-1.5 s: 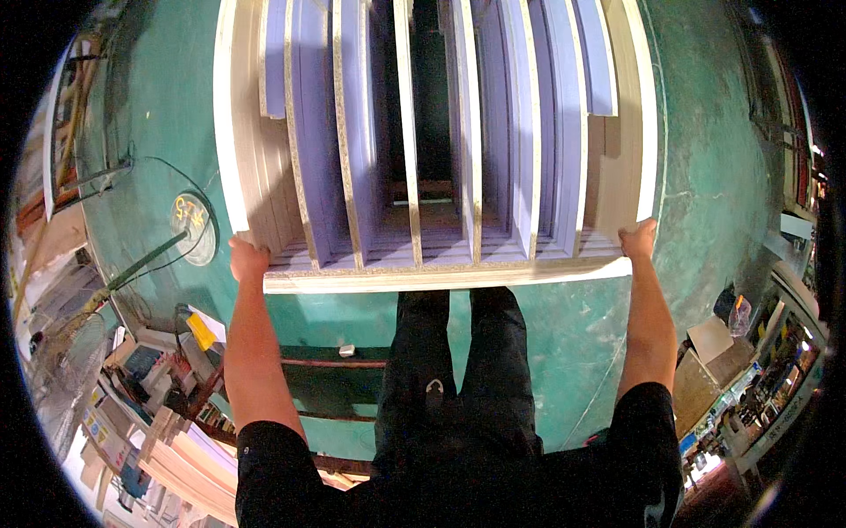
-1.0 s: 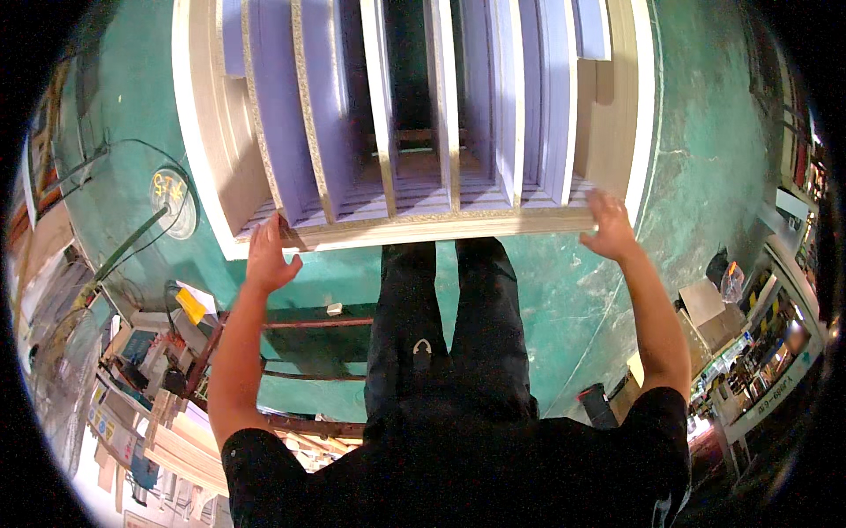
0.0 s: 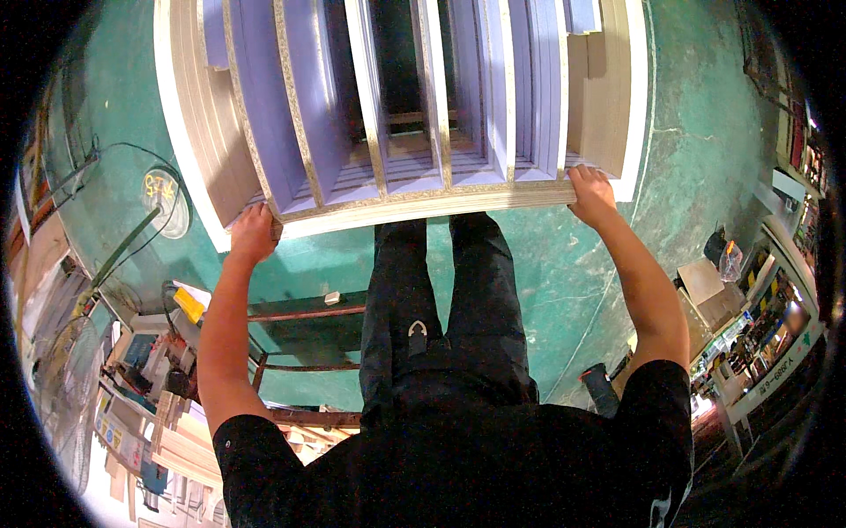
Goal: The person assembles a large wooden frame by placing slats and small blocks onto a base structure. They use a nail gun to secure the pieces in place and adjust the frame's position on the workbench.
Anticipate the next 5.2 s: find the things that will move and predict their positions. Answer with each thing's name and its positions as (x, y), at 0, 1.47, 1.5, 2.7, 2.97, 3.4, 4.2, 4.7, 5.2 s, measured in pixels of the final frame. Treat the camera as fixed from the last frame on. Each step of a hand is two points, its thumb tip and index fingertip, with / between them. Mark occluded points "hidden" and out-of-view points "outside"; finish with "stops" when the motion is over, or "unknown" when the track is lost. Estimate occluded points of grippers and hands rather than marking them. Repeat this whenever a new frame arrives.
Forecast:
stack of slatted wooden frames: (399, 77) (409, 30) (398, 32) (401, 26) outside outside hidden hidden hidden
left hand: (271, 230)/(266, 209) (253, 190)/(269, 186) (256, 186)/(275, 182) (258, 205)/(275, 198) (338, 225)/(336, 234) (545, 220)/(538, 219) (673, 264)/(672, 262) (645, 331)/(642, 326) (616, 389)/(616, 387)
right hand: (573, 197)/(573, 176) (570, 155)/(564, 159) (572, 157)/(567, 159) (577, 167)/(560, 177) (503, 242)/(510, 231) (496, 330)/(495, 323) (549, 333)/(545, 328) (578, 377)/(577, 373) (566, 403)/(561, 401)

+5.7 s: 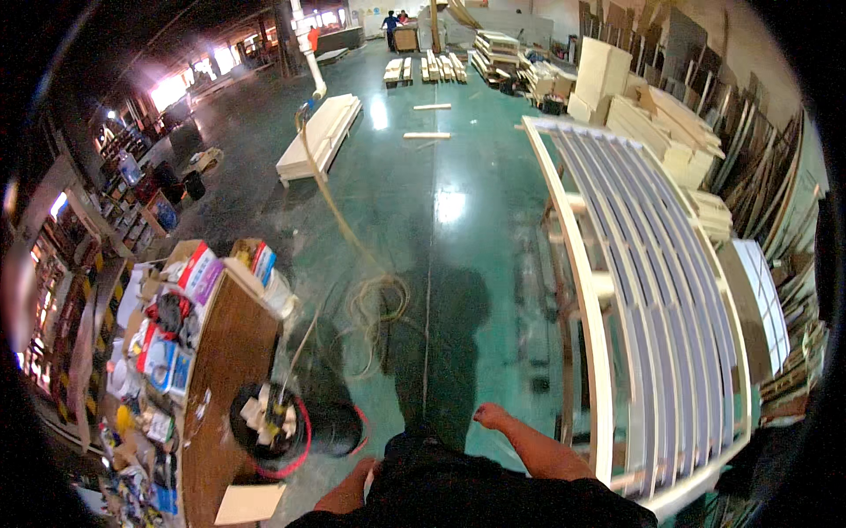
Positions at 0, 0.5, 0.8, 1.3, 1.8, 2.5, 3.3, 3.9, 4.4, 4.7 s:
long laminated wooden rail: hidden hidden hidden hidden hidden (324, 151) (319, 153) (318, 124) (310, 119) (305, 120)
long laminated wooden rail: hidden hidden hidden hidden hidden hidden (320, 159) (319, 131) (308, 122) (303, 122)
left hand: (373, 445)/(372, 452) (400, 300)/(398, 309) (397, 204)/(397, 211) (372, 251)/(375, 256) (304, 158)/(305, 161) (304, 165)/(306, 169) (306, 169)/(308, 169) (298, 149)/(299, 152) (301, 136)/(305, 145) (305, 132)/(312, 138)
right hand: (472, 419)/(479, 419) (504, 303)/(502, 306) (490, 247)/(492, 247) (421, 171)/(424, 172) (380, 175)/(383, 176) (315, 160)/(319, 164) (310, 164)/(321, 160) (299, 150)/(310, 147) (277, 147)/(291, 143) (265, 132)/(279, 128)

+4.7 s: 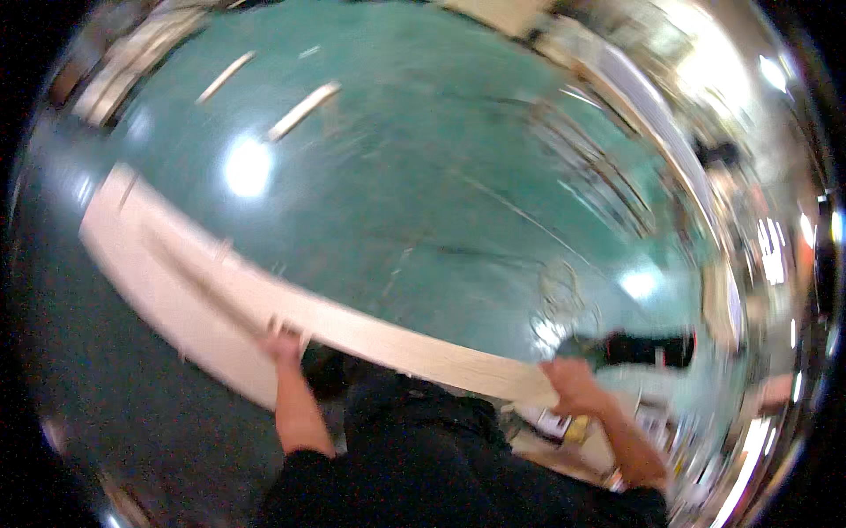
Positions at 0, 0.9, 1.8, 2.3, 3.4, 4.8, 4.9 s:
long laminated wooden rail: (311, 314) (439, 261) (592, 141) (660, 136) (691, 157) (687, 136) (685, 129)
long laminated wooden rail: (309, 323) (430, 273) (590, 145) (658, 139) (684, 161) stops
left hand: (256, 330)/(275, 316) (337, 248)/(341, 244) (551, 109)/(541, 113) (638, 116)/(628, 118) (678, 160)/(671, 161) (663, 130)/(664, 126) (658, 122)/(660, 118)
right hand: (551, 408)/(543, 367) (594, 326)/(588, 303) (645, 206)/(644, 199) (689, 207)/(690, 198) (711, 218)/(712, 211) (704, 211)/(706, 204) (704, 201)/(707, 194)

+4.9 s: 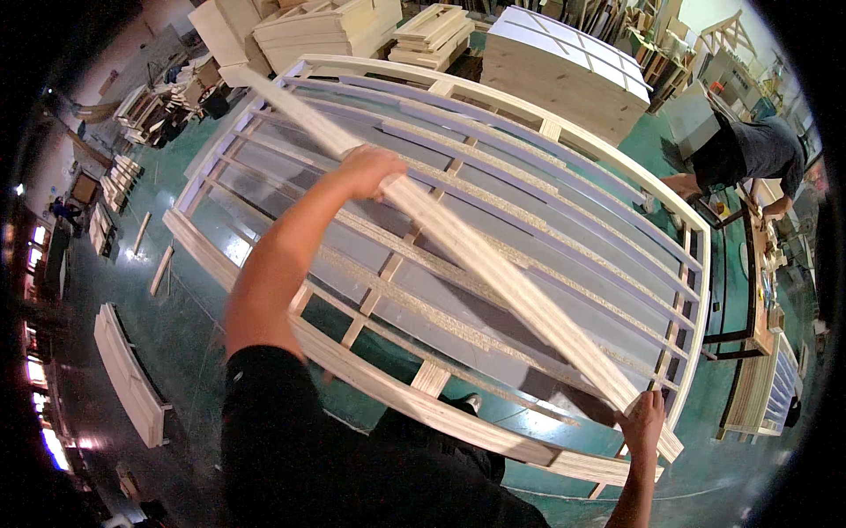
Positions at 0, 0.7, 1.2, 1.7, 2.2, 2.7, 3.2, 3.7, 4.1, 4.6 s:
long laminated wooden rail: (420, 207) (550, 184) (591, 143) (573, 125) (565, 120) (564, 139) stops
long laminated wooden rail: (357, 374) (357, 374) (357, 374) (357, 374) (357, 374) (363, 374) (421, 380) (421, 366) (421, 358) (419, 355)
left hand: (382, 197)/(401, 173) (433, 179)/(440, 149) (424, 422)/(412, 409) (397, 433)/(395, 415) (442, 423)/(435, 408) (451, 413)/(442, 402) (340, 366)/(357, 335) (320, 351)/(332, 330) (314, 339)/(326, 320) (314, 341)/(326, 321)
right hand: (622, 417)/(642, 399) (647, 310)/(657, 297) (672, 212)/(671, 203) (668, 193)/(666, 175) (648, 208)/(653, 184) (531, 448)/(530, 415) (515, 447)/(531, 424) (511, 445)/(523, 427) (500, 443)/(512, 428) (503, 446)/(512, 425)

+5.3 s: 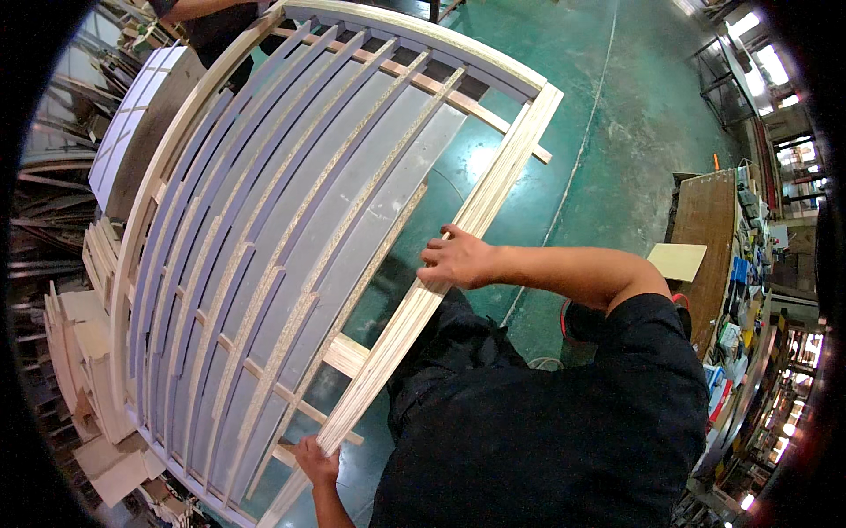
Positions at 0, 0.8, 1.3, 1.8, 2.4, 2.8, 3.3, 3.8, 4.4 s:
long laminated wooden rail: (394, 343) (338, 242) (312, 306) (312, 306) (312, 306) (312, 306) (312, 306) (277, 527) (277, 526)
yellow and black nail gun: hidden (672, 347) (672, 347) (658, 338) (614, 360) (545, 391) (462, 416) (389, 430) (396, 484)
left hand: (336, 448)/(320, 439) (323, 426)/(297, 412) (516, 372)/(511, 367) (447, 428)/(436, 429) (439, 436)/(435, 435) outside outside outside outside
right hand: (451, 275)/(425, 275) (438, 300)/(425, 281) (655, 330)/(658, 328) (665, 306)/(666, 306) (606, 365)/(612, 362) (496, 377)/(497, 374) (394, 407)/(397, 406) (395, 429)/(397, 428) (393, 483)/(398, 477)

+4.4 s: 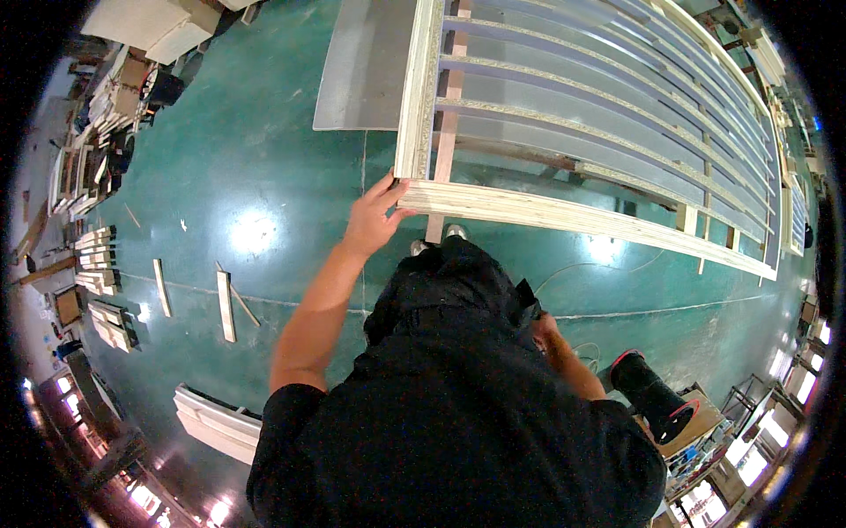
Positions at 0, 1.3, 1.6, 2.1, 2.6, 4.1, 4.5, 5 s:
long laminated wooden rail: (621, 227) (636, 223) (625, 219) (612, 218) (550, 195) (495, 200) stops
yellow and black nail gun: (538, 323) (378, 320) (361, 305) (311, 296) (336, 302) (322, 294) (317, 295) (337, 298)
short wooden end rail: (418, 79) (408, 25) (401, 25) (399, 28) (382, 25) (387, 35) (395, 37) (405, 40)
left hand: (412, 214)/(406, 182) (396, 176)/(423, 209) (404, 186)/(428, 211) (403, 185)/(431, 210) (399, 173)/(436, 209) (406, 163)/(447, 179) (398, 175)/(435, 182) (398, 171)/(442, 171)
right hand: (528, 321)/(531, 320) (370, 325)/(376, 327) (348, 298)/(364, 306) (311, 287)/(315, 294) (326, 298)/(327, 300) (313, 290)/(320, 293) (309, 293)/(316, 295) (328, 289)/(331, 297)

